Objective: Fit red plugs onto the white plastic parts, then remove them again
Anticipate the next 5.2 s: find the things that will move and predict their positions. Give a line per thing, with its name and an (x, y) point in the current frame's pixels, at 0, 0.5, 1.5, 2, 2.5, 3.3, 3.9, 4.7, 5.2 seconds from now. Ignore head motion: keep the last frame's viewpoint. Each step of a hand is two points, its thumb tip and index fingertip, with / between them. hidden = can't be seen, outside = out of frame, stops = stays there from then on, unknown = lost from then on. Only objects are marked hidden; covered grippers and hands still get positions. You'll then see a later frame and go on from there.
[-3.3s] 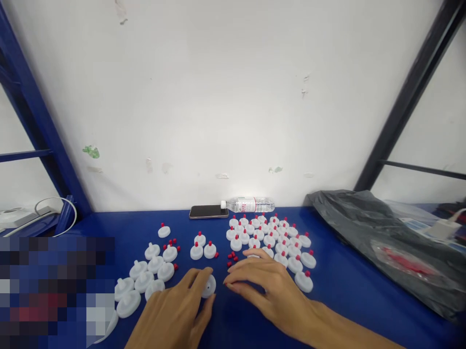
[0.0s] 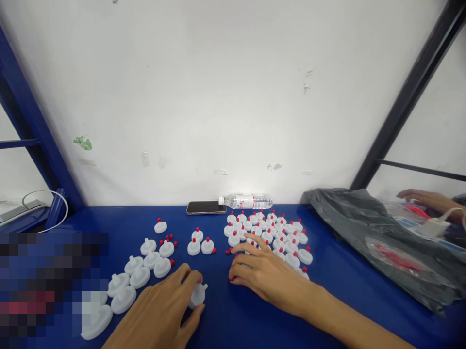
white plastic nozzle cap: (197, 295) (208, 293) (216, 284) (225, 275) (227, 290) (228, 288) (229, 288) (270, 222) (272, 223)
small red plug: (231, 280) (225, 284) (229, 278) (233, 289) (237, 307) (238, 305) (238, 303) hidden hidden
left hand: (191, 297)/(202, 285) (201, 296)/(211, 282) (210, 287)/(220, 269) (230, 297)/(233, 258) (245, 313)/(242, 277) (242, 308)/(241, 274) (243, 305)/(241, 274) (201, 278)/(200, 270) (187, 276)/(182, 272)
right hand: (234, 279)/(231, 282) (229, 290)/(222, 291) (233, 282)/(216, 278) (233, 299)/(230, 256) (233, 313)/(241, 291) (234, 305)/(241, 303) (235, 300)/(241, 300) (274, 216)/(274, 218) (276, 221)/(273, 223)

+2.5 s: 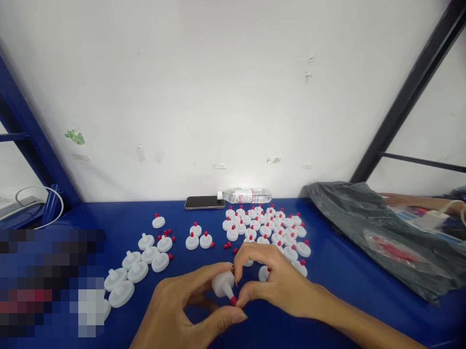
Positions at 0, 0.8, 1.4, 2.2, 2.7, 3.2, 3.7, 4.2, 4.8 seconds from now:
white plastic nozzle cap: (224, 284) (224, 283) (225, 282) (268, 216) (271, 217) (270, 226) (268, 229) (268, 230) hidden
left hand: (242, 306)/(240, 270) (239, 302)/(238, 268) (240, 299)/(239, 267) (198, 272)/(198, 264) (185, 270)/(180, 266) (183, 273)/(181, 269) (176, 269)/(176, 267) (177, 271)/(177, 268) (165, 266)/(170, 264)
right hand: (230, 306)/(238, 285) (231, 299)/(238, 297) (232, 295)/(238, 294) (273, 210)/(273, 212) (274, 215)/(271, 217) (269, 223)/(268, 227) (269, 224)/(268, 230) (269, 225)/(267, 232) (260, 225)/(270, 242)

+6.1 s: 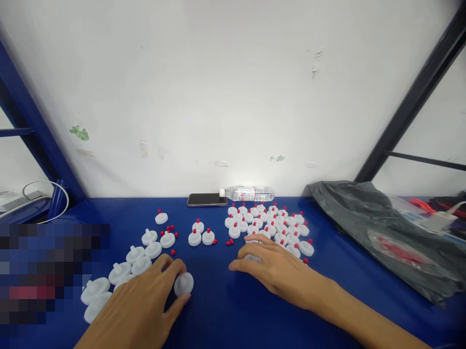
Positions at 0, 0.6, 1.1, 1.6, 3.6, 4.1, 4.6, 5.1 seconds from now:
white plastic nozzle cap: (183, 284) (218, 279) (226, 275) (233, 275) (234, 281) (238, 270) stops
white plastic nozzle cap: (141, 265) (141, 265) (141, 265) (141, 265) hidden hidden (165, 281) (184, 288)
small red plug: (235, 265) (237, 274) (240, 271) (241, 287) hidden (240, 261) stops
left hand: (180, 285)/(185, 276) (207, 282)/(221, 265) (220, 280)/(232, 262) (251, 299)/(239, 244) (151, 249)/(154, 250) unknown
right hand: (253, 264)/(229, 268) (240, 283)/(222, 263) (239, 280)/(234, 265) (239, 300)/(234, 252) (237, 276)/(232, 275) (234, 279)/(225, 251) (239, 265)/(229, 239) (234, 268)/(223, 235)

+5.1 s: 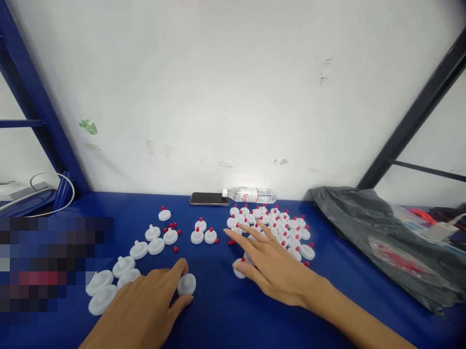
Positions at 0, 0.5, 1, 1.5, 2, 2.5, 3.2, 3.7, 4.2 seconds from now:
white plastic nozzle cap: (186, 284) (186, 286) (192, 287) (206, 282) (216, 278) (222, 274) (246, 279) (249, 284) (233, 273)
small red plug: (233, 241) hidden hidden hidden (231, 272) (232, 272) (250, 306) (255, 310) (241, 280)
left hand: (178, 290)/(184, 273) (184, 286)/(183, 292) (185, 289)/(189, 281) (197, 282)/(207, 280) (206, 280)/(217, 274) (215, 278)/(230, 268) (255, 320)/(245, 256) (270, 315)/(251, 261) (249, 284)/(232, 250)
right hand: (237, 267)/(226, 234) (248, 258)/(229, 242) (238, 269)/(228, 271) (238, 275)/(222, 272) (240, 277)/(231, 276) (242, 278)/(232, 279) (250, 320)/(243, 239) (252, 326)/(240, 244) (245, 290)/(240, 252)

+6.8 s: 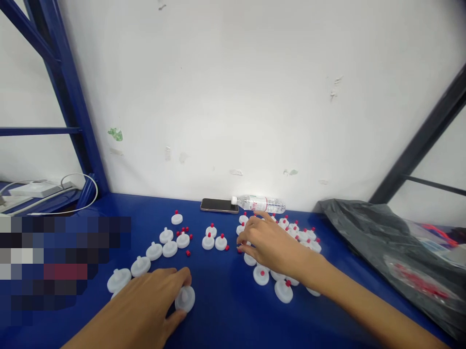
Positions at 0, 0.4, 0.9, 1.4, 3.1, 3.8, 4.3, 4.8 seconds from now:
white plastic nozzle cap: hidden (193, 296) (206, 285) (215, 285) (233, 255) (238, 259) hidden hidden
white plastic nozzle cap: (123, 295) (123, 295) (123, 295) (123, 295) (123, 295) (157, 302) (178, 305) (199, 287)
small red plug: (239, 250) (236, 252) (230, 256) (223, 274) (236, 250) hidden hidden hidden
small red plug: (227, 248) (227, 248) (227, 248) (227, 248) (227, 248) (227, 248) (227, 253) (225, 258)
right hand: (240, 246)/(242, 250) (241, 251)/(244, 258) (229, 261)/(228, 261) (223, 282)/(222, 280) (232, 256)/(229, 252) (239, 253)/(236, 254) (231, 258)/(228, 258) (230, 269)/(220, 273)

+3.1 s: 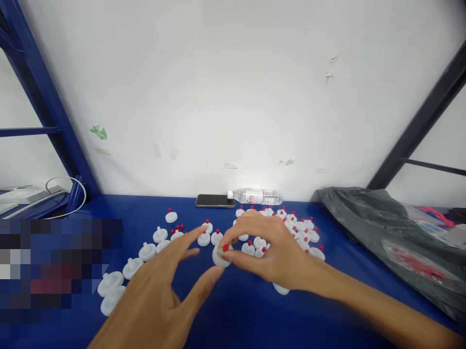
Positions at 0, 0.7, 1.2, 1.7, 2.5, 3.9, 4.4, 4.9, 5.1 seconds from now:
white plastic nozzle cap: (221, 255) (234, 256) hidden hidden (235, 255) (235, 255) (235, 255) hidden hidden
white plastic nozzle cap: (112, 302) (152, 303) (174, 304) (195, 285) (205, 264) (223, 233) (228, 240) hidden hidden
white plastic nozzle cap: (111, 284) (111, 284) (111, 284) (111, 284) (111, 284) hidden (111, 283) (128, 304) (135, 313)
small red plug: (226, 248) hidden hidden hidden hidden (236, 248) (236, 248) hidden hidden
small red plug: (223, 244) (223, 244) (223, 249) (221, 255) (213, 270) hidden hidden hidden hidden
right hand: (223, 255)/(220, 250) (234, 249)/(232, 250) (226, 254)/(224, 254) (225, 266)/(215, 271) (214, 276)/(207, 233) (227, 232)/(224, 235) (230, 231)/(230, 239) (216, 247)/(211, 246) (193, 258)/(196, 255)

